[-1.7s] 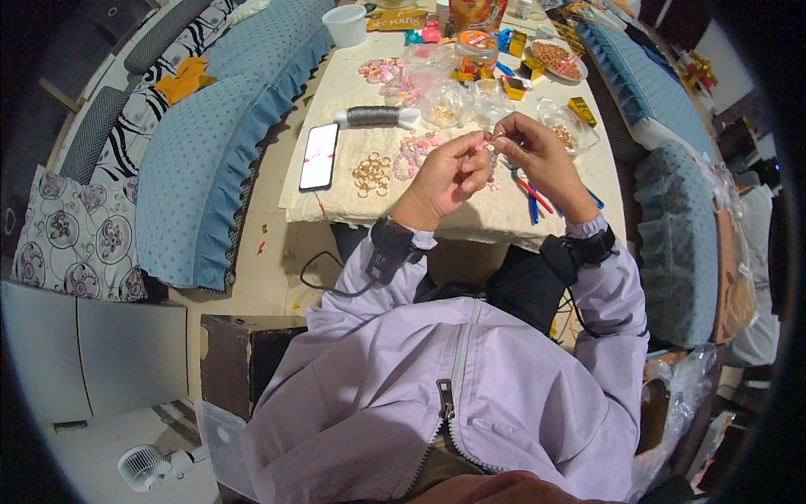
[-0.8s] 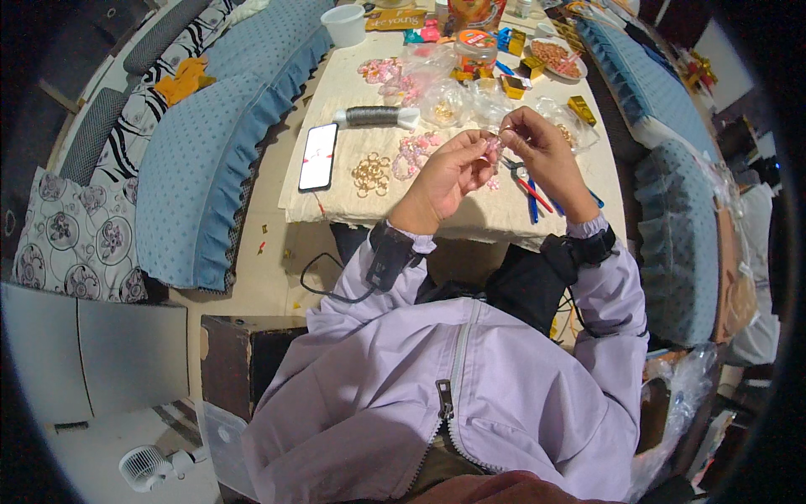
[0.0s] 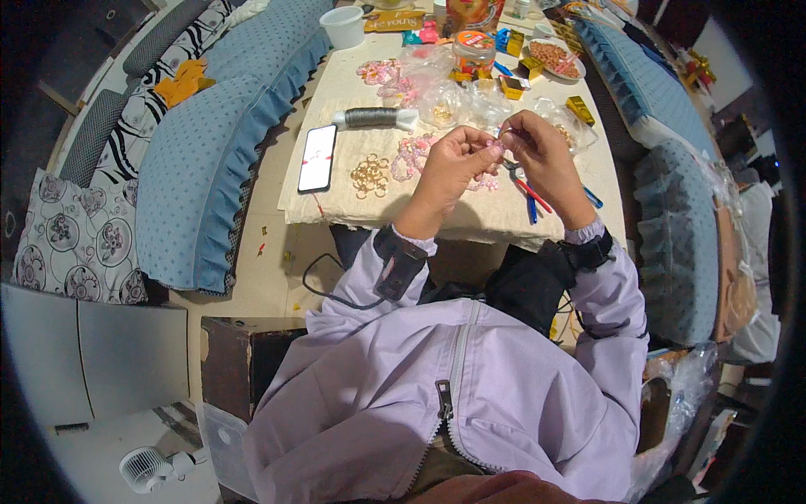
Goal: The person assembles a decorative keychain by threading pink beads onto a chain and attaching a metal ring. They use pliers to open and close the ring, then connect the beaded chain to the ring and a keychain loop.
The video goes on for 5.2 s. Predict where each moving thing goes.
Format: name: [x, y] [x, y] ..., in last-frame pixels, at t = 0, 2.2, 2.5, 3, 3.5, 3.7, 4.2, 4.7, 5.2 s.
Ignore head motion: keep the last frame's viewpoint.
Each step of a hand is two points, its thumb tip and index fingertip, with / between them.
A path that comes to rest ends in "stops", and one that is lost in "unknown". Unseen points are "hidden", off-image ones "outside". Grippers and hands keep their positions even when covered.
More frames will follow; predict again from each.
pink beaded keychain with gold ring: [495, 147] [513, 135] [516, 132] [521, 131] [522, 121] [521, 126] [517, 136] [502, 154] [492, 153]
left hand: [496, 147]/[492, 142] [501, 121]/[515, 114] [505, 123]/[517, 114] [514, 124]/[522, 115] [525, 129]/[524, 110] [524, 129]/[518, 113] [512, 126]/[514, 121] [500, 135]/[502, 134] [491, 144]/[490, 146]
right hand: [506, 138]/[509, 133] [526, 117]/[525, 110] [528, 113]/[524, 106] [533, 107]/[526, 99] [535, 100]/[530, 97] [533, 101]/[531, 100] [531, 111]/[529, 112] [512, 140]/[506, 135] [505, 152]/[508, 144]

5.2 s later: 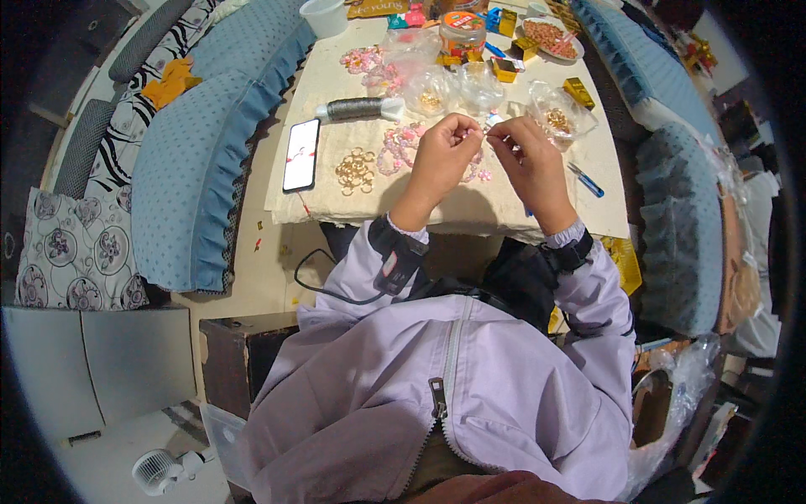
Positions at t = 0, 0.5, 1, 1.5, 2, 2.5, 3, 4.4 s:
pink beaded keychain with gold ring: [481, 144] [486, 153] [492, 173] [493, 184] [481, 184] [477, 177] [480, 180] [488, 195]
red-handled pliers: [525, 182] [525, 182] [525, 182] [525, 182] [525, 182] [516, 162] [519, 173] [529, 204]
left hand: [480, 133]/[480, 135] [486, 145]/[486, 140] [491, 150]/[494, 155] [490, 175]/[496, 178] [483, 169]/[487, 173] [479, 164]/[481, 168] [477, 172]/[483, 175] [488, 185]/[499, 183]
right hand: [495, 142]/[498, 133] [496, 153]/[501, 144] [501, 162]/[506, 154] [505, 183]/[507, 173] [521, 171]/[528, 158] [528, 187]/[539, 159] [543, 203]/[542, 159] [545, 222]/[548, 179]

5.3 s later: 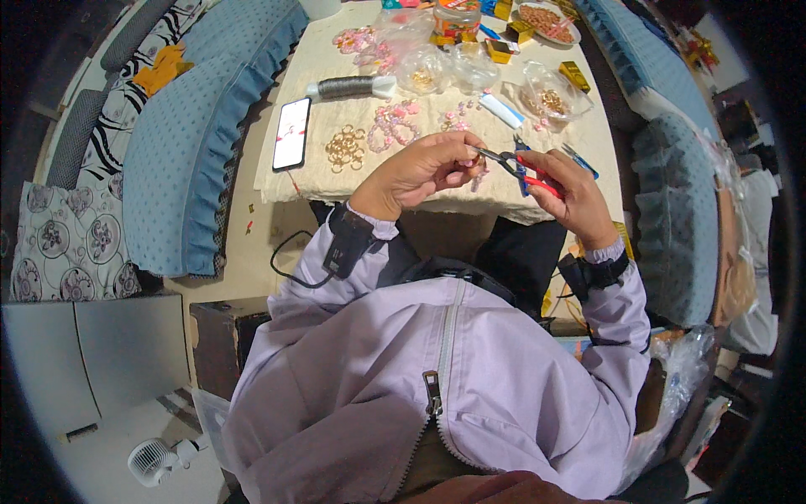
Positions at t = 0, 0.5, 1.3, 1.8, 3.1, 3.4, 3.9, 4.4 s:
right hand: [529, 192]/[528, 155] [538, 185]/[540, 145] [537, 190]/[540, 149] [549, 186]/[548, 138] [542, 195]/[549, 147] [545, 198]/[552, 147] [541, 201]/[547, 153] [538, 204]/[545, 154]

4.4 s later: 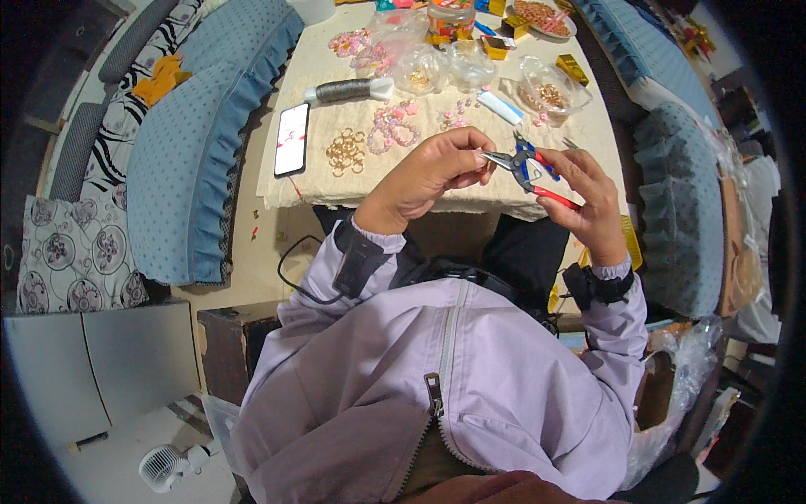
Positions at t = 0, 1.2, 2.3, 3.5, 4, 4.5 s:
pink beaded keychain with gold ring: [484, 161] [473, 147] [487, 130] [495, 105] [503, 101] [490, 105]
red-handled pliers: [528, 171] [533, 144] hidden [531, 151] stops
left hand: [483, 155]/[494, 154] [473, 132]/[485, 128] [476, 124]/[481, 109] [476, 128]/[483, 97] [424, 157]/[430, 138] [437, 146]/[446, 130]
right hand: [540, 200]/[545, 150] [539, 155]/[548, 132] [498, 112]/[504, 115] [511, 78]/[523, 78] [517, 79]/[525, 76] [503, 83]/[512, 82]

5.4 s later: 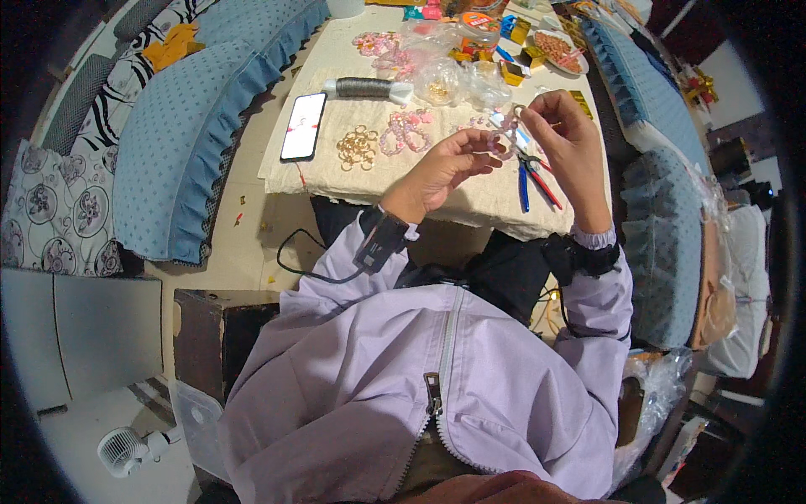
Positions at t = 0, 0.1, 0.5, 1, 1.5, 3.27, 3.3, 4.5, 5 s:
pink beaded keychain with gold ring: [508, 132] [509, 132] [507, 134] [509, 135] [510, 137] [515, 139] [515, 139] [515, 141] [517, 146]
left hand: [486, 156]/[492, 138] [482, 154]/[491, 139] [501, 138]/[504, 113] [503, 147]/[505, 118] [505, 152]/[510, 126] [496, 116]/[509, 123] [496, 116]/[509, 124] [501, 124]/[514, 134] [503, 129]/[514, 137]
right hand: [525, 113]/[533, 117] [528, 114]/[535, 116] [524, 119]/[530, 121] [525, 123]/[534, 123] [527, 123]/[533, 124] [534, 124]/[543, 120] [535, 124]/[543, 121] [539, 130]/[547, 123] [540, 132]/[546, 123]

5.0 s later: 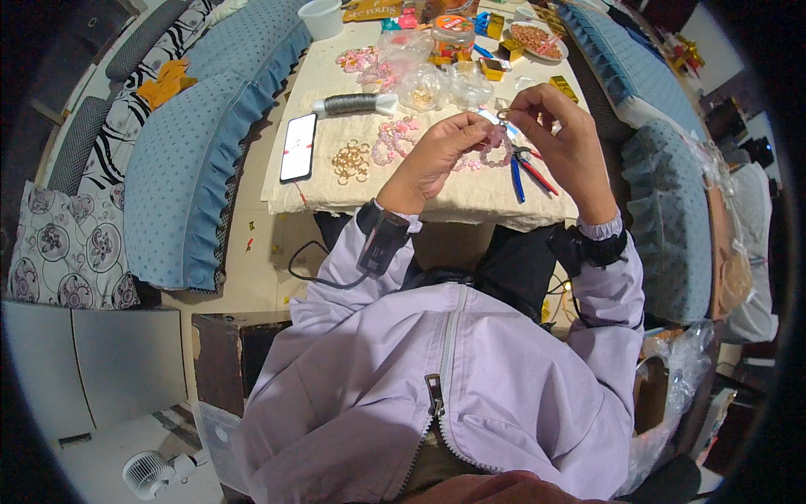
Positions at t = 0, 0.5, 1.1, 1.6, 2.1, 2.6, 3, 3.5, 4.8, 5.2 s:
pink beaded keychain with gold ring: [497, 137] [497, 132] [500, 125] [489, 127] [493, 125] [486, 136] [486, 137] [493, 135] [481, 101] [470, 115]
second pink beaded keychain: [398, 129] [398, 129] [398, 129] [398, 129] [398, 129] [398, 129] hidden hidden [447, 96] [453, 114]
left hand: [482, 124]/[494, 130] [483, 131]/[496, 129] [437, 132]/[451, 132] [430, 137]/[444, 131] [411, 149]/[420, 143] [397, 141]/[399, 133] [400, 117]/[399, 112] [408, 112]/[405, 111] [439, 70]/[454, 63] [462, 79]/[471, 59]
right hand: [516, 120]/[520, 110] [516, 116]/[523, 106] [513, 115]/[522, 109] [500, 111]/[509, 105] [505, 110]/[513, 106] [499, 120]/[504, 117] [498, 124]/[503, 120] [504, 124]/[510, 121] [490, 83]/[500, 75] [480, 93]/[485, 77]

